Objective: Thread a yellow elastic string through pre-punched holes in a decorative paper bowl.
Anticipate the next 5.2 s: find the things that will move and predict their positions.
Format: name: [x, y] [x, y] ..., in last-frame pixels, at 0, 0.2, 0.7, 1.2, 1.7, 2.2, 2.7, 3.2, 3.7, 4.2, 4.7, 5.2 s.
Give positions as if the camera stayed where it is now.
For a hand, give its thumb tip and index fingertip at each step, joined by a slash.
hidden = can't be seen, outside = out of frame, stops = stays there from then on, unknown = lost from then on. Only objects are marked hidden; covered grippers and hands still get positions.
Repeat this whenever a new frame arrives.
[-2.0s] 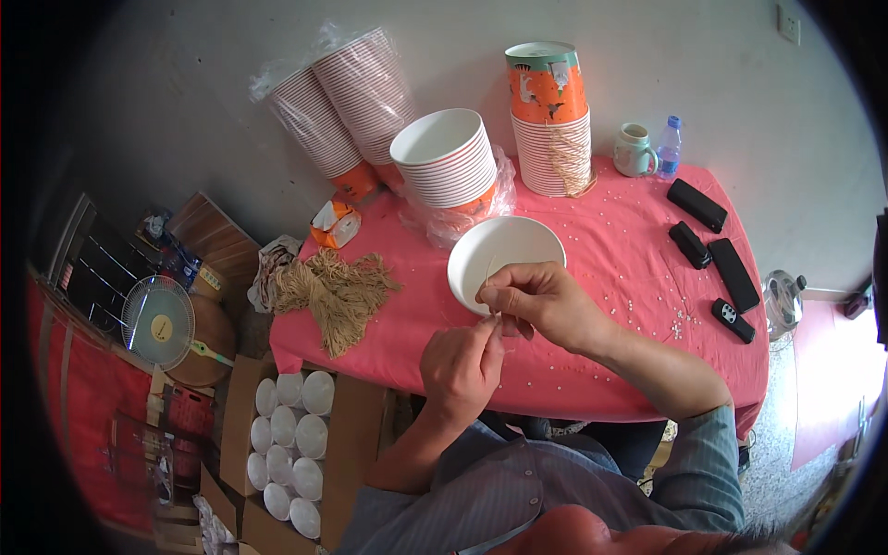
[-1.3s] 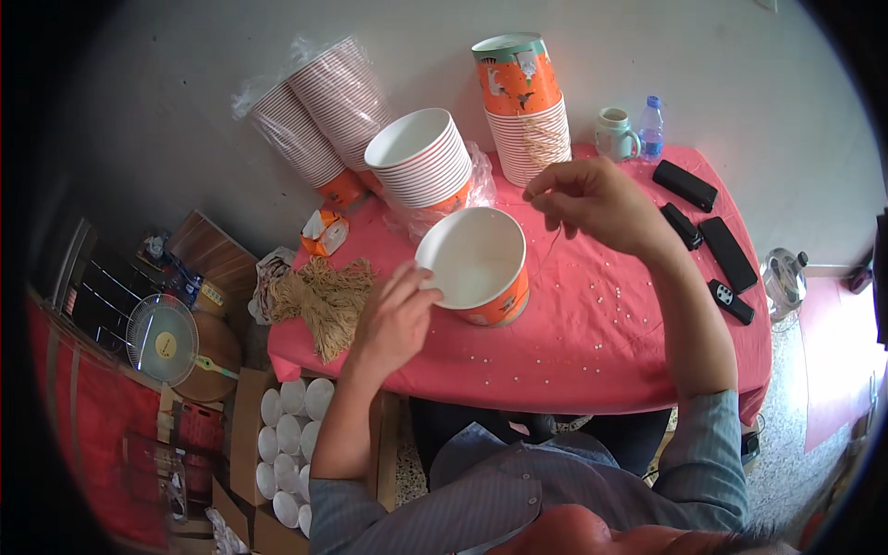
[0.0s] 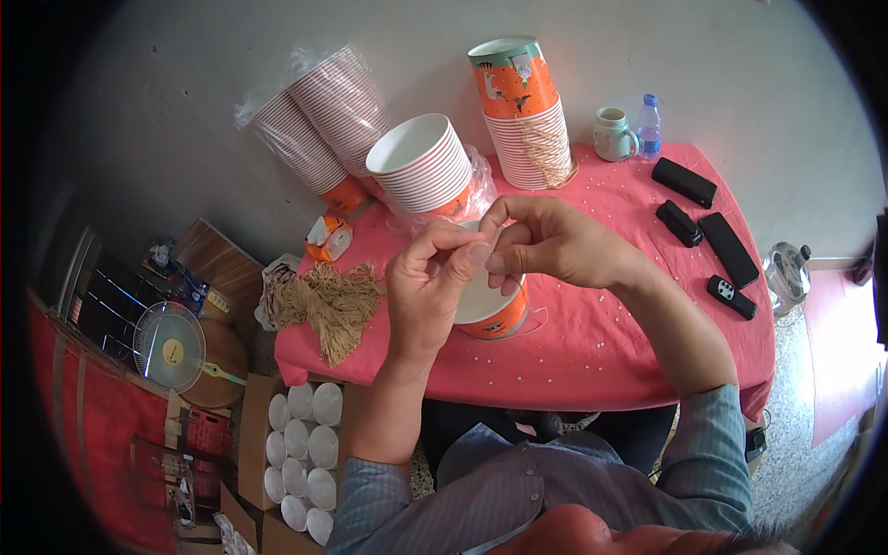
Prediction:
orange patterned paper bowl: [484, 291] [484, 291] [484, 291] [484, 291] [455, 278] [440, 283] [445, 286] [447, 286] [446, 277] [443, 279] [427, 266] [427, 266]
yellow elastic string: [538, 314] [488, 250] [494, 258] [552, 299] [554, 290] [557, 302] [551, 311] [551, 313] [552, 309] [552, 309] [546, 304] [490, 304]
left hand: [484, 248]/[485, 243] [475, 247]/[474, 246] [476, 245]/[472, 268] [463, 245]/[466, 281] [475, 320]/[469, 309] [453, 295]/[449, 289] [441, 309]/[437, 301] [448, 308]/[442, 297] [475, 286]/[472, 274] [475, 268]/[476, 267] [452, 259]/[449, 254] [465, 318]/[466, 311]
right hand: [492, 256]/[489, 255] [494, 244]/[489, 251] [502, 251]/[500, 254] [507, 254]/[505, 255] [517, 226]/[520, 230] [504, 240]/[506, 241] [480, 265]/[483, 265] [481, 266]/[485, 264] [496, 263]/[495, 259] [491, 267]/[492, 264] [497, 279]/[490, 270] [491, 295]/[486, 289]

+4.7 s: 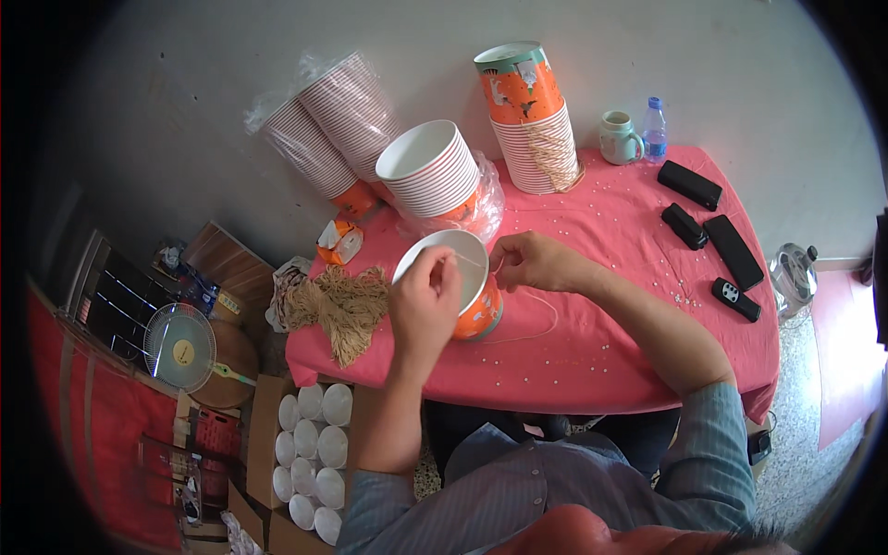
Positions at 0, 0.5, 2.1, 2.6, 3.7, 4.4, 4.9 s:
yellow elastic string: [549, 307] [495, 307] [480, 296] [477, 298] [458, 295] [457, 299] [466, 307]
left hand: [457, 264]/[454, 259] [471, 321]/[472, 314] [472, 307]/[476, 306] [465, 292]/[472, 291] [464, 308]/[456, 304] [455, 304]/[448, 296] [462, 309]/[456, 300]
right hand: [502, 283]/[496, 274] [497, 298]/[491, 293] [486, 304]/[485, 305] [489, 293]/[485, 287] [469, 297]/[459, 287] [465, 297]/[467, 295] [465, 296]/[464, 297]

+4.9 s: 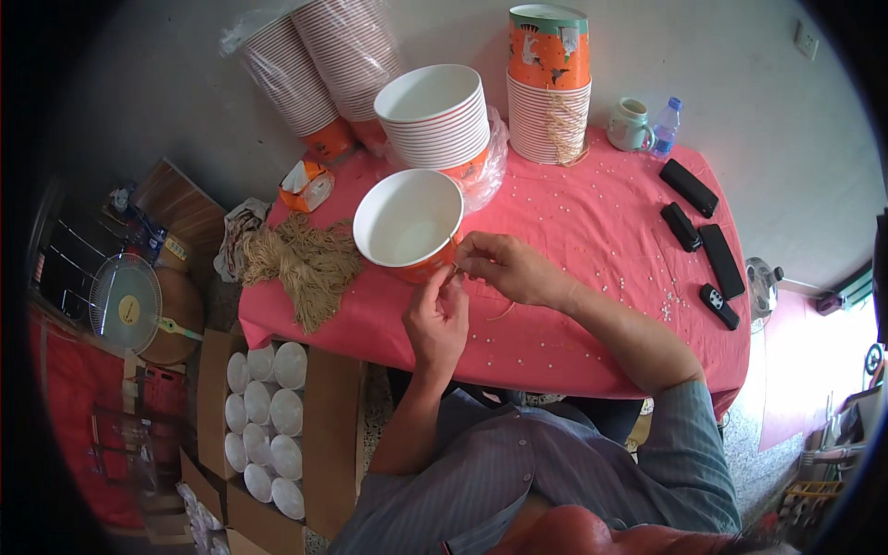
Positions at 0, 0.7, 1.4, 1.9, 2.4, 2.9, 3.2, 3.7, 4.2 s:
yellow elastic string: [463, 277] [471, 275] [463, 273] [466, 274] [470, 282] [471, 274] [475, 289] [481, 299] [479, 297]
right hand: [466, 266]/[463, 266] [475, 260]/[466, 252] [468, 259]/[460, 247] [475, 270]/[466, 261] [478, 296]/[485, 300] [482, 301]/[482, 295] [487, 284]/[483, 279] [462, 254]/[465, 251] [465, 244]/[464, 244]

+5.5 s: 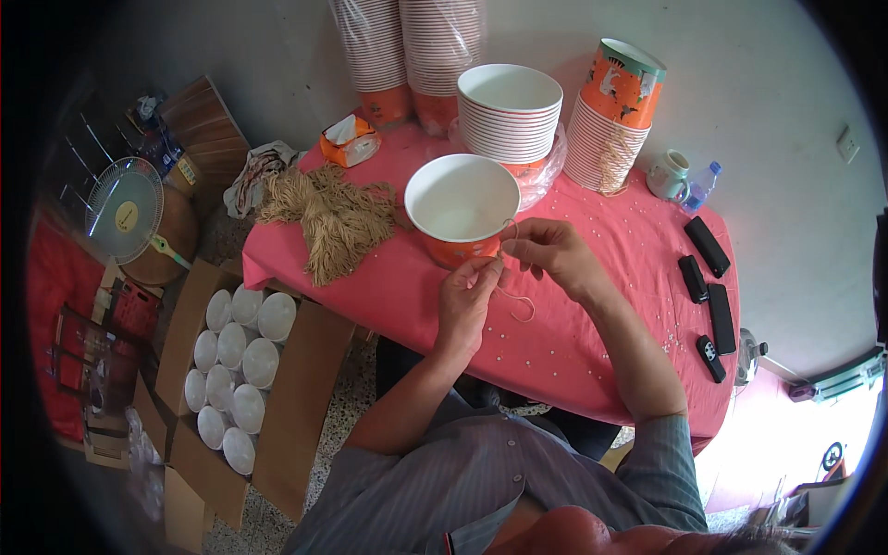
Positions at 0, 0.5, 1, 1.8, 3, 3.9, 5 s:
yellow elastic string: [505, 289] [505, 289] [504, 291] [499, 292] [505, 286] [509, 268] [512, 310]
right hand: [510, 244]/[503, 239] [508, 250]/[511, 253] [510, 253]/[522, 255] [511, 258]/[523, 256] [509, 264]/[515, 262] [529, 241]/[525, 233] [511, 264]/[502, 251]

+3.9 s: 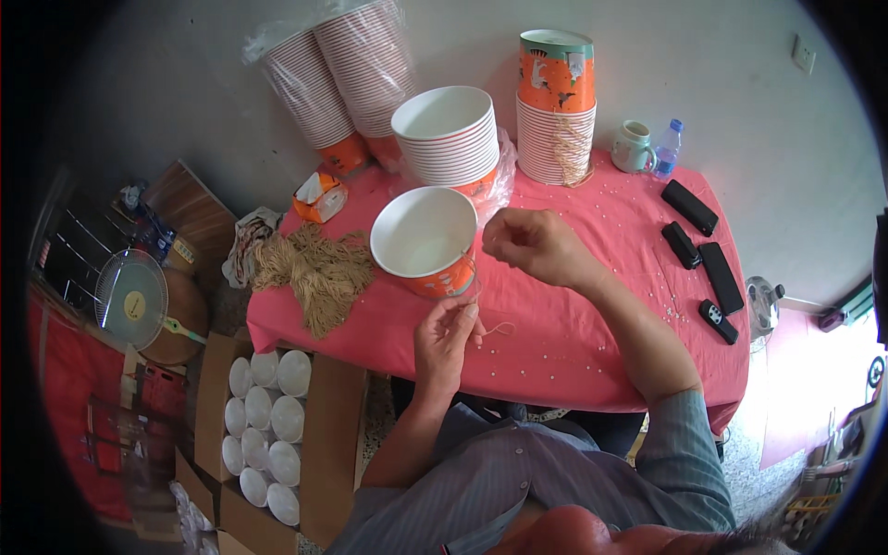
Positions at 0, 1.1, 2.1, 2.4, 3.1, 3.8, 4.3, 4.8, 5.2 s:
orange patterned paper bowl: [425, 241] [425, 241] [431, 241] [458, 242] [501, 258] stops
yellow elastic string: [479, 287] [480, 328] [486, 308] [438, 302] [487, 272] [497, 256] [502, 274] [486, 275] [475, 273]
left hand: [473, 306]/[478, 303] [473, 283]/[477, 273] [500, 324]/[505, 316] [401, 336]/[402, 327] [454, 263]/[460, 254] [455, 272]/[457, 267] [484, 276]/[486, 264] [469, 277]/[471, 260] [463, 272]/[462, 256]
right hand: [490, 256]/[486, 249] [473, 284]/[461, 275] [478, 274]/[467, 262] [510, 264]/[499, 253] [519, 250]/[499, 201] [543, 247]/[537, 242] [525, 269]/[514, 225] [503, 283]/[495, 268] [490, 275]/[484, 266]

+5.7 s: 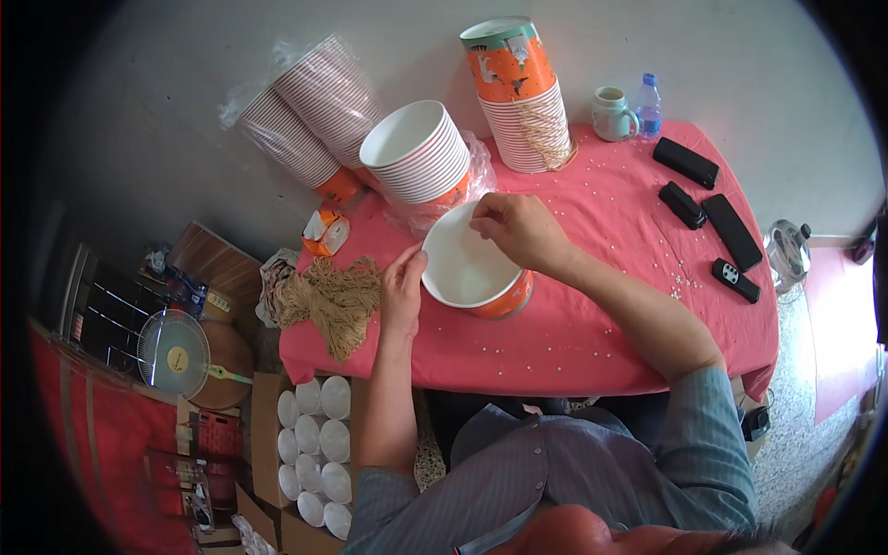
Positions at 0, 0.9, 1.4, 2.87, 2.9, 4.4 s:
orange patterned paper bowl: [477, 262] [459, 268] [491, 286] [470, 279] [471, 279] [499, 269]
yellow elastic string: [479, 229] [464, 226] [519, 251] hidden hidden [557, 254]
left hand: [424, 253]/[430, 240] [443, 324]/[406, 259] [508, 310]/[475, 259] [436, 313]/[432, 298] [437, 312]/[433, 297] [461, 312]/[446, 286]
right hand: [479, 224]/[482, 222] [467, 222]/[469, 219] [490, 219]/[489, 222] [461, 283]/[454, 266] [461, 293]/[451, 276] [464, 288]/[465, 281]

